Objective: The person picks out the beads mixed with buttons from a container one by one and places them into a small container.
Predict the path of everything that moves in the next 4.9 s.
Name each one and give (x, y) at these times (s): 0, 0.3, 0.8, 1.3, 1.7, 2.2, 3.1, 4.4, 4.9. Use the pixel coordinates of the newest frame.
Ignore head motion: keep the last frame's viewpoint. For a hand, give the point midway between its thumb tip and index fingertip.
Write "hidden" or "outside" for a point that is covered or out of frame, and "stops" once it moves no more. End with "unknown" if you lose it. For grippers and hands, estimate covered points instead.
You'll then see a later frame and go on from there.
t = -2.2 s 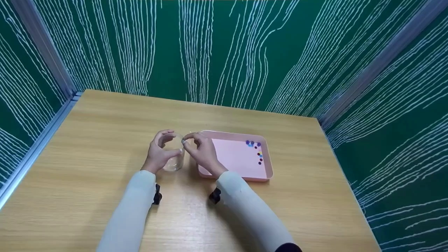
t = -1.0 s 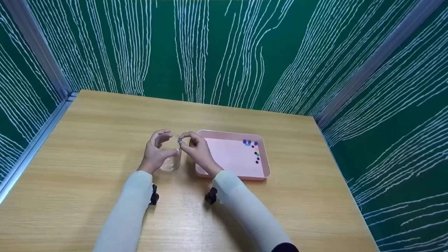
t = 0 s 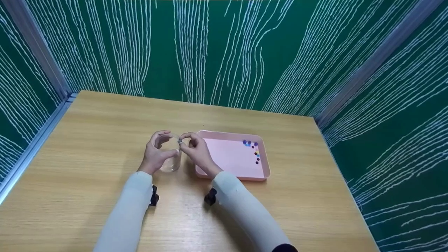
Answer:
right hand: (189, 139) (189, 139) (189, 140) (189, 139) (190, 137) (195, 134) (207, 133) (235, 131) (247, 131)

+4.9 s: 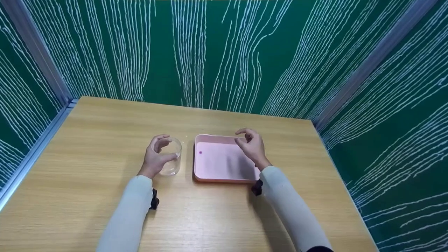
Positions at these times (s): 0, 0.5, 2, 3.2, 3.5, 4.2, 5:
right hand: (245, 135) (256, 135) (262, 143) (263, 145) stops

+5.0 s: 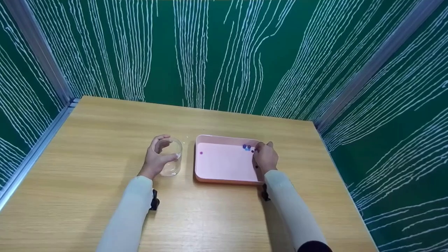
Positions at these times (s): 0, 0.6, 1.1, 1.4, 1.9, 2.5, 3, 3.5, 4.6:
purple bead: hidden hidden (253, 147) (252, 147) (251, 146) (245, 145) (240, 141) (235, 139) (226, 139)
right hand: (265, 148) (264, 146) (265, 142) (264, 141) (263, 140) (256, 139) (249, 138) (245, 138) (234, 137)

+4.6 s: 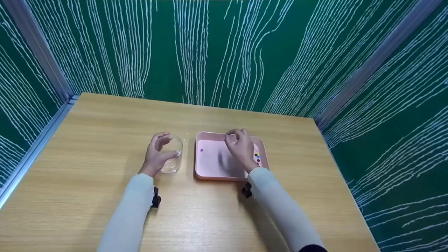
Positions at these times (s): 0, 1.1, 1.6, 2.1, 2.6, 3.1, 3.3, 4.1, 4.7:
purple bead: (226, 136) (210, 138) (198, 140) (192, 142) (187, 143) (183, 143) stops
right hand: (234, 134) (219, 136) (208, 138) (201, 140) (195, 141) (191, 142) stops

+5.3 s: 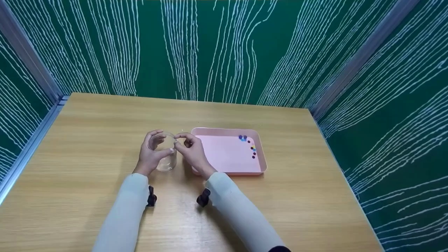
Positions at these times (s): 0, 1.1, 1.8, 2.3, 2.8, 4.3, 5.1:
right hand: (184, 139) (194, 135) (212, 132) (226, 133) (237, 132) (256, 136) (254, 137)

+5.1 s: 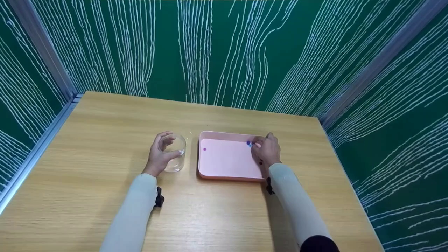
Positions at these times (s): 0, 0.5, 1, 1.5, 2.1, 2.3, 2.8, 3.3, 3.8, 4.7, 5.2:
purple bead: (253, 143) (253, 143) (252, 143) (252, 142) (250, 142) (248, 142) (240, 142) (232, 142) (225, 142) (218, 140) (214, 141)
right hand: (262, 143) (261, 143) (262, 143) (262, 142) (259, 141) (256, 141) (249, 141) (241, 141) (234, 142) (227, 138) (222, 138)

